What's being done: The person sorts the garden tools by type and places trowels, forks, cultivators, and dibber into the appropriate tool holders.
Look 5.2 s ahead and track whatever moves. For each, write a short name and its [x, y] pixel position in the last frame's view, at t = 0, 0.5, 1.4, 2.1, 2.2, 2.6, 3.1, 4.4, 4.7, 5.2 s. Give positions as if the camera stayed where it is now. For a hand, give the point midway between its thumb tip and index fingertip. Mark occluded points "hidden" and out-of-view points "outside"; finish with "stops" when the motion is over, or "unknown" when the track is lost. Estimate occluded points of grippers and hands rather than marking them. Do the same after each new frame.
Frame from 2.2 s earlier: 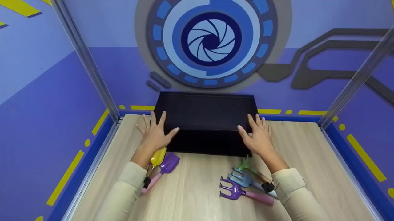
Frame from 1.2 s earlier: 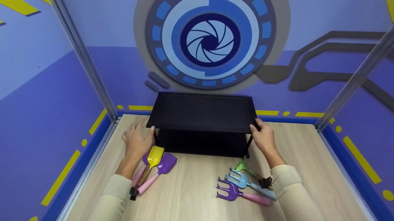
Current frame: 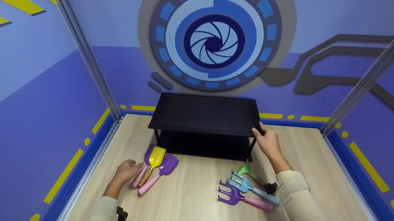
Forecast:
purple trowel with pink handle: [146, 165] [146, 165] [146, 165] [144, 166] [144, 166] [144, 166] [143, 165] [133, 155] [133, 150] [133, 140]
left hand: [142, 164] [145, 171] [145, 177] [145, 177] [145, 177] [145, 178] [144, 177] [138, 165] [138, 160] [139, 150]

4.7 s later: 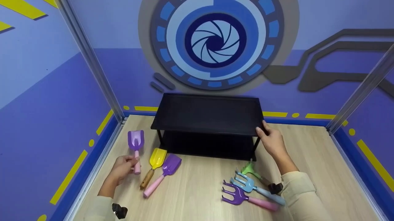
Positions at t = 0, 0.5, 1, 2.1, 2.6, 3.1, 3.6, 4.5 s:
purple trowel with pink handle: [136, 150] [136, 141] [135, 135] [142, 132] [145, 131] [146, 129] [153, 126] [161, 119]
left hand: [142, 161] [142, 151] [142, 145] [147, 142] [150, 142] [152, 138] [158, 134] [166, 128]

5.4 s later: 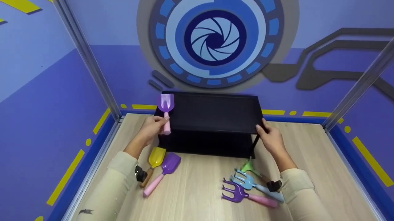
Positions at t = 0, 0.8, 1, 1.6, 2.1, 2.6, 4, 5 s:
purple trowel with pink handle: [166, 113] [173, 109] [174, 109] [176, 110] [177, 111] [178, 111] [181, 109] [181, 108]
left hand: [171, 122] [178, 117] [179, 116] [180, 117] [178, 118] [180, 117] [183, 116] [183, 114]

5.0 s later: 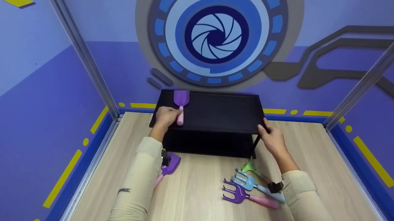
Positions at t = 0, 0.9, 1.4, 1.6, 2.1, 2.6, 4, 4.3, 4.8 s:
left hand: [183, 113] [183, 114] [182, 114] [183, 114] [183, 114] [183, 113] [182, 112] [180, 111] [173, 111]

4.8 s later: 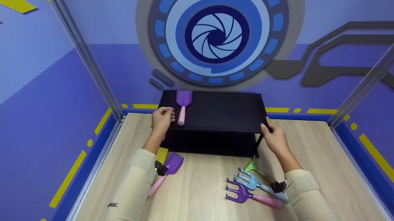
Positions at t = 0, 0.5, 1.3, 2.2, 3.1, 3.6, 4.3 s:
left hand: [175, 112] [155, 116] [151, 145] [154, 170] [156, 174] stops

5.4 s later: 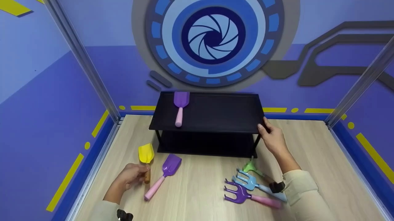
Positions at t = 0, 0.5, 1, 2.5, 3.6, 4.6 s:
yellow trowel with wooden handle: [147, 163] [143, 159] [141, 153] [135, 141] [148, 128] [191, 120]
left hand: [153, 171] [150, 166] [147, 160] [143, 147] [156, 136] [195, 128]

